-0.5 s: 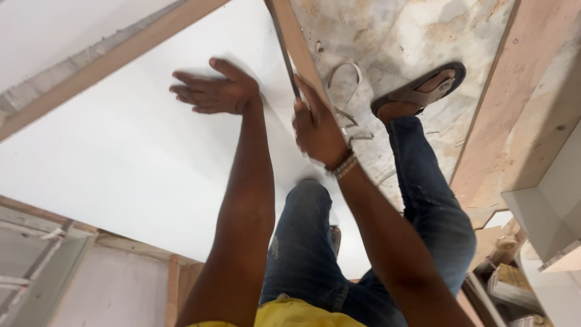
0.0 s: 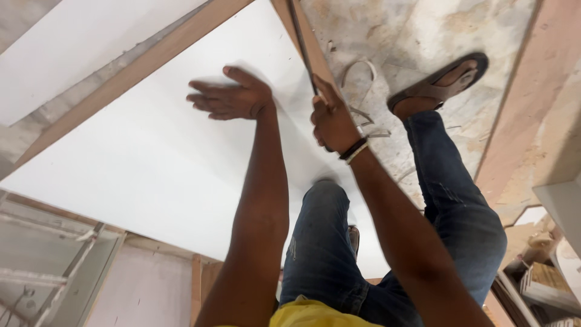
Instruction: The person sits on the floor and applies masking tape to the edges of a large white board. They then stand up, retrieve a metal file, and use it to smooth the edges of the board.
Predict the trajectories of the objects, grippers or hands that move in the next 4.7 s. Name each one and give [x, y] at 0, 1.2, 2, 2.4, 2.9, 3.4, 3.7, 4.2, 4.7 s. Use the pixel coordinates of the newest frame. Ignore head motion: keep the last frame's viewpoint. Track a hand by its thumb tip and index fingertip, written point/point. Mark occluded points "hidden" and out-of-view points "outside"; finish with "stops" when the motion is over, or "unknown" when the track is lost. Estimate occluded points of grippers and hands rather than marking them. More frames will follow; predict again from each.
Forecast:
metal file with black and yellow handle: [310, 71] [337, 103] [342, 152] [352, 162] [361, 156] [357, 182] [362, 178] [371, 175] [392, 182]
left hand: [224, 66]/[190, 84] [220, 65]/[187, 83] [209, 65]/[179, 84] [203, 58]/[171, 77] [285, 114]/[247, 115] [287, 118]/[250, 119] [306, 121]/[269, 119] [328, 139]/[293, 133] [322, 132]/[288, 132]
right hand: [317, 113]/[314, 92] [339, 143]/[341, 123] [349, 187]/[347, 169] [356, 193]/[355, 173] [360, 190]/[360, 173] [363, 211]/[362, 193] [368, 205]/[368, 189] [370, 203]/[369, 191] [396, 197]/[392, 182]

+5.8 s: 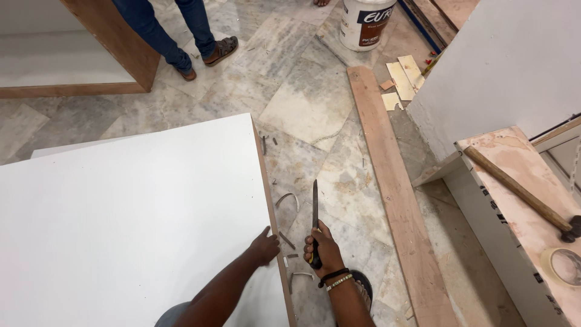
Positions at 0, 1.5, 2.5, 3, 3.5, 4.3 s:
metal file with black and yellow handle: [315, 221] [302, 224] [281, 273] [276, 279] [282, 271] [281, 291]
left hand: [273, 261]/[272, 253] [277, 247]/[275, 247] [252, 265]/[245, 210] [256, 268]/[243, 216] [259, 268]/[243, 215] [265, 301]/[251, 241]
right hand: [314, 231]/[315, 220] [300, 235]/[299, 236] [277, 287]/[285, 276] [273, 293]/[278, 287] [279, 290]/[281, 298] [275, 313]/[280, 307]

